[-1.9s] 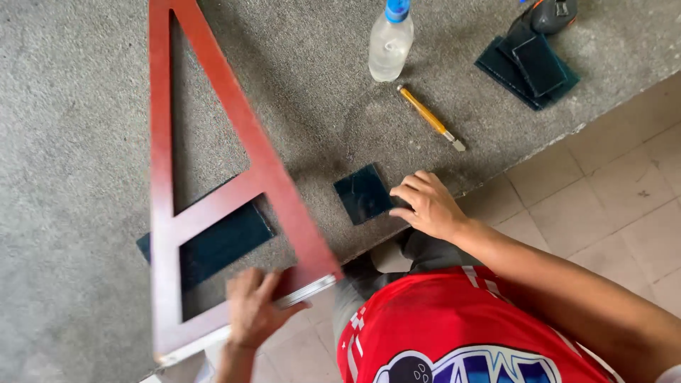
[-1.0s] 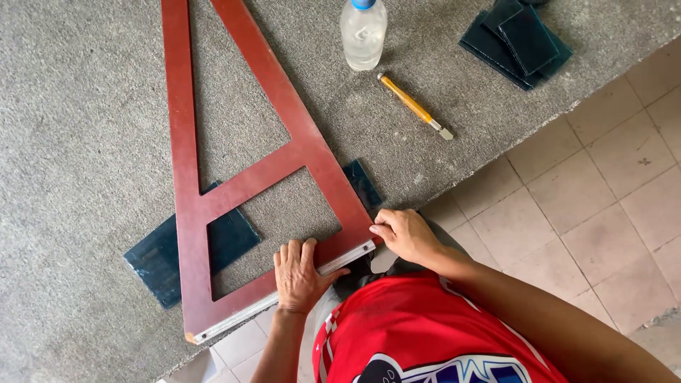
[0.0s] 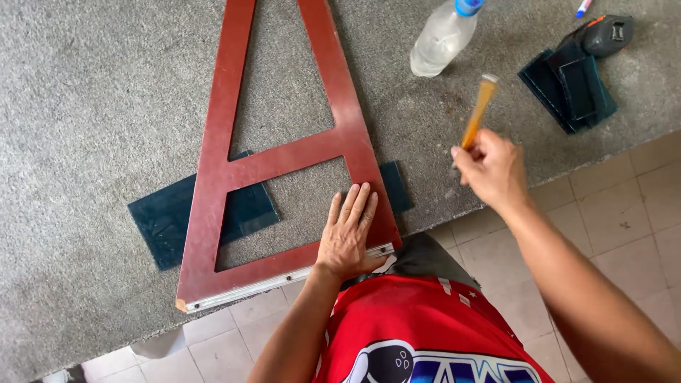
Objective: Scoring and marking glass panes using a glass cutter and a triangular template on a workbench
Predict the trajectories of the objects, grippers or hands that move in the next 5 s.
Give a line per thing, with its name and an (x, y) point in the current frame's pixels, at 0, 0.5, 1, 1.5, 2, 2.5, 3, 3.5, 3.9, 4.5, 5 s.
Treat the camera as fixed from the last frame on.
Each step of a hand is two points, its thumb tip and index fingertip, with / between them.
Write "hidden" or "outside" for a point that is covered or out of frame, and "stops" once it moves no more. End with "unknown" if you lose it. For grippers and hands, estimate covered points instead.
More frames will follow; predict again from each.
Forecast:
red triangular template: (285, 159) (285, 159) (285, 159) (285, 159) (285, 159) (292, 154) (176, 161) stops
yellow glass cutter: (475, 122) (442, 182) (410, 194) (422, 223) (437, 186) (452, 149) (466, 112) stops
small square dark glass pane: (395, 187) (395, 187) (395, 187) (395, 187) (395, 187) (395, 187) (362, 186) (403, 235) (429, 228) (429, 222) (432, 220)
left hand: (385, 259)/(376, 193) (385, 259)/(377, 192) (385, 260)/(376, 192) (385, 241)/(368, 194) unknown
right hand: (455, 152)/(461, 152) (414, 176)/(414, 175) (393, 180)/(400, 185) (367, 194)/(372, 198) unknown

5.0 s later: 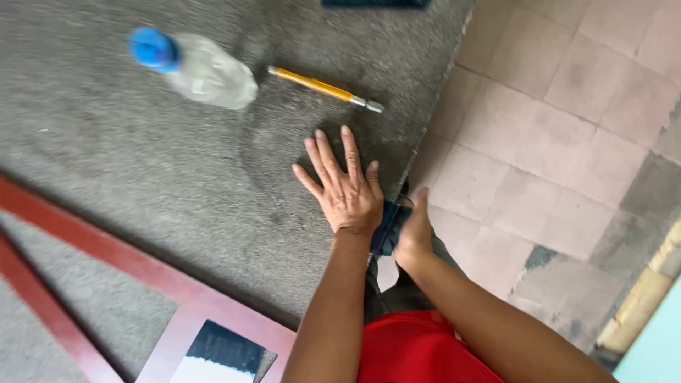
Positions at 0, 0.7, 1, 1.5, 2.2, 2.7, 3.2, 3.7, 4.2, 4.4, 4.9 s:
small square dark glass pane: (387, 228) (332, 314) (283, 320) (257, 318) (280, 281) (285, 281) (293, 283) (282, 311) (322, 255) (330, 244) (345, 235)
clear plastic bottle with blue cap: (200, 70) (200, 70) (219, 85) (332, 216) (395, 241) (387, 260) (351, 269) (238, 151) (237, 161) stops
left hand: (376, 167)/(344, 134) (331, 294)/(328, 280) (292, 303)/(285, 296) (266, 301)/(263, 301) (289, 269)/(285, 268) (294, 267)/(287, 264) (301, 269)/(297, 267) (286, 300)/(283, 294) (308, 244)/(307, 233) (282, 235)/(312, 227) (297, 211)/(335, 216)
right hand: (414, 201)/(408, 202) (376, 229)/(375, 224) (231, 134)/(228, 38) (340, 248)/(303, 198) (399, 278)/(380, 222) (384, 301)/(373, 238) (337, 312)/(329, 242) (239, 185)/(227, 126) (302, 196)/(311, 210) (314, 187)/(335, 215) (317, 182)/(328, 201)

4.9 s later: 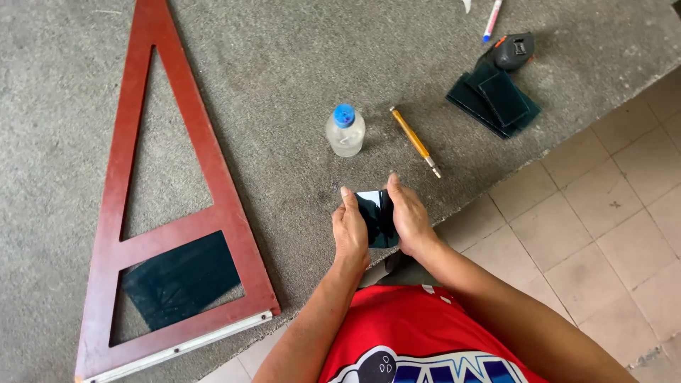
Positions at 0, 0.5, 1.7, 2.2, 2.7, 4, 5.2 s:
red triangular template: (168, 237) (168, 237) (168, 237) (168, 237) (168, 237) (176, 237) (107, 266)
small square dark glass pane: (378, 218) (412, 226) (520, 193) (487, 117) (499, 93) hidden hidden
large rectangular dark glass pane: (181, 280) (181, 280) (181, 280) (181, 280) (181, 280) (181, 280) (246, 246)
left hand: (347, 191)/(368, 212) (410, 217)/(392, 222) (507, 196)/(492, 208) (470, 106)/(463, 118) (477, 136)/(464, 148) (233, 348)/(205, 315) (178, 381)/(141, 362)
right hand: (388, 173)/(377, 195) (417, 218)/(411, 220) (520, 199)/(516, 185) (535, 234)/(532, 232) (489, 136)/(530, 84) (281, 249)/(279, 240) (283, 225)/(299, 212)

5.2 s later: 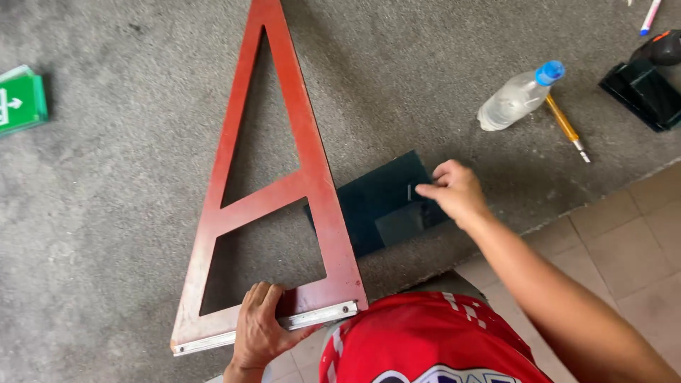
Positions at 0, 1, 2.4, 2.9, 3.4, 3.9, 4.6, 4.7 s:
red triangular template: (262, 202) (284, 219) (277, 215) (269, 208) (273, 203) (275, 202) (275, 196) (276, 195)
yellow glass cutter: (567, 128) (557, 170) (409, 247) (405, 250) (404, 248) (405, 248) (403, 242) (403, 242)
large rectangular dark glass pane: (378, 205) (412, 197) stops
left hand: (321, 323)/(284, 299) (347, 321)/(334, 282) (355, 302)/(337, 273) (350, 295)/(329, 268) (350, 292)/(328, 264) (349, 295)/(328, 265) (348, 288)/(326, 259) (348, 286)/(326, 259)
right hand: (416, 190)/(431, 180) (561, 185)/(567, 177) (399, 263)/(407, 264) (394, 259)/(401, 277) (392, 260)/(398, 278) (392, 259)/(399, 276) (387, 252)/(393, 269) (388, 253)/(393, 268)

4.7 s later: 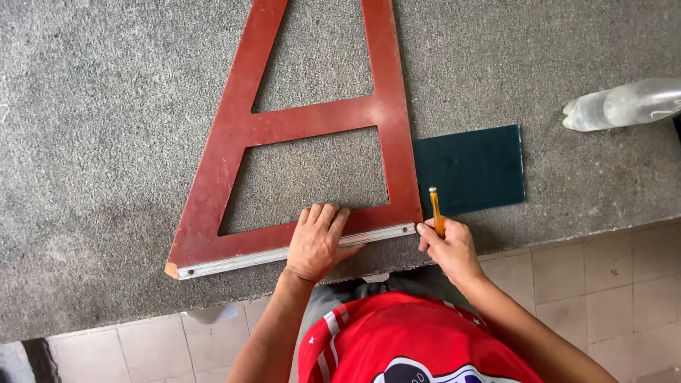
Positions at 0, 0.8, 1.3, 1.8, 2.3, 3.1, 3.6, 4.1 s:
yellow glass cutter: (437, 219) (632, 320) outside outside outside outside stops
black and orange tape measure: hidden outside outside outside outside outside (594, 172) (612, 167)
white marker with blue cap: hidden outside outside outside outside outside outside (630, 171)
left hand: (363, 248)/(348, 213) (478, 265)/(472, 253) outside outside outside outside/(651, 188) (606, 155)/(572, 171) (472, 227)/(440, 240)
right hand: (417, 225)/(419, 243) (636, 314)/(617, 313) outside outside outside outside outside (612, 180)/(614, 151)

